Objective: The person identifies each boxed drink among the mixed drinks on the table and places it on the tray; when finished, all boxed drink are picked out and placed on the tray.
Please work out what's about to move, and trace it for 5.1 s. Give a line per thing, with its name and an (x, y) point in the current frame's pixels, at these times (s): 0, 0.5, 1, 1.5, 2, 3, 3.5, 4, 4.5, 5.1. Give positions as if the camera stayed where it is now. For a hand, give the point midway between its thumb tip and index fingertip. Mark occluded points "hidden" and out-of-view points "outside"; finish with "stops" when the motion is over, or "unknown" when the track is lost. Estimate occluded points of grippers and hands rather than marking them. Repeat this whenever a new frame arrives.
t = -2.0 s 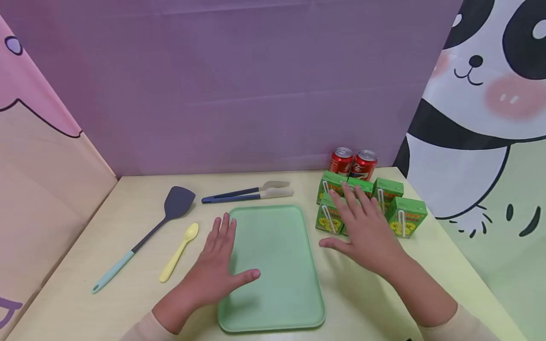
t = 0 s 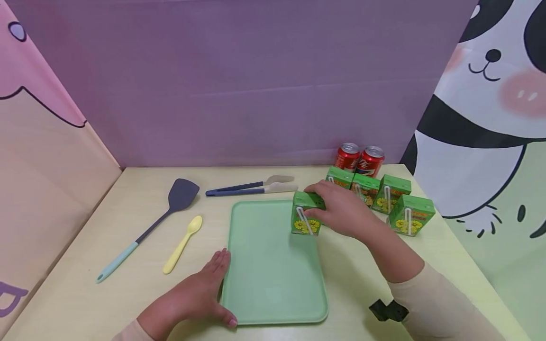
green drink carton with yellow flowers: (307, 213) (269, 205) (251, 205) stops
green drink carton with yellow flowers: (338, 210) (338, 210) (338, 210) (338, 210) (338, 210) (324, 200) (296, 203) stops
right hand: (314, 202) (276, 193) (258, 194) (269, 189) (321, 188) (331, 190) (302, 193) (300, 194) (336, 169) (345, 175)

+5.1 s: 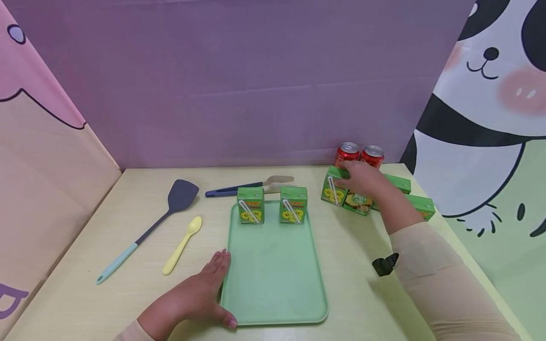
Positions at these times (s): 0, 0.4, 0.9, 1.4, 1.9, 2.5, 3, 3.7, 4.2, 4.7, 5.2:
green drink carton with yellow flowers: (335, 187) (334, 187) (336, 190) (307, 225) (255, 238) (251, 237) stops
green drink carton with orange picture: (358, 202) (358, 202) (358, 202) (358, 202) (358, 202) (358, 202) (358, 202) (360, 196) (349, 206) (318, 223) (294, 237)
right hand: (344, 175) (342, 176) (342, 180) (313, 213) (264, 226) (269, 214) (340, 172) (363, 184) (352, 195) (323, 209) (298, 224)

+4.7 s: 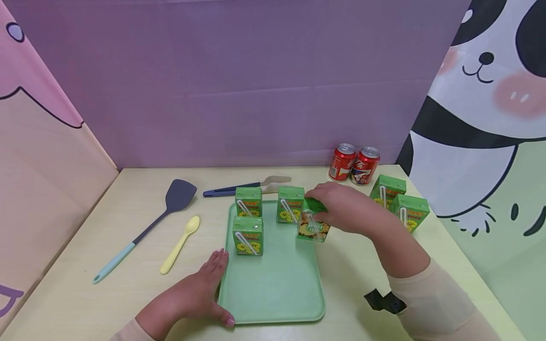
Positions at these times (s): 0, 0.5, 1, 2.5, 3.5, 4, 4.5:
green drink carton with orange picture: (314, 221) (291, 235) (290, 235) (294, 232) stops
green drink carton with yellow flowers: (409, 212) (409, 212) (409, 212) (406, 216) (344, 236) (291, 262) (251, 274)
right hand: (320, 209) (295, 224) (294, 223) (413, 208) (351, 226) (299, 252) (262, 263)

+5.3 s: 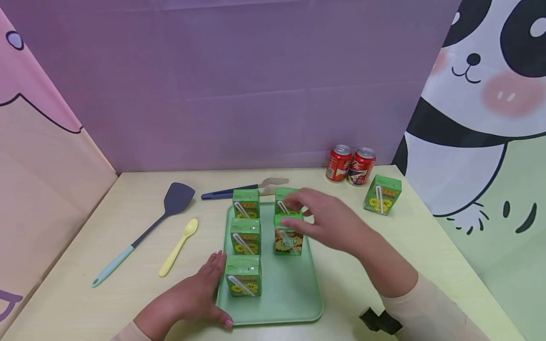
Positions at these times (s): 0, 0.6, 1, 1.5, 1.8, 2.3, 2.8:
green drink carton with yellow flowers: (382, 194) (382, 194) (381, 194) (376, 203) (368, 212) (333, 242) (298, 267)
right hand: (293, 212) (375, 165) (386, 182) (382, 192) (372, 201) (339, 229) (306, 254)

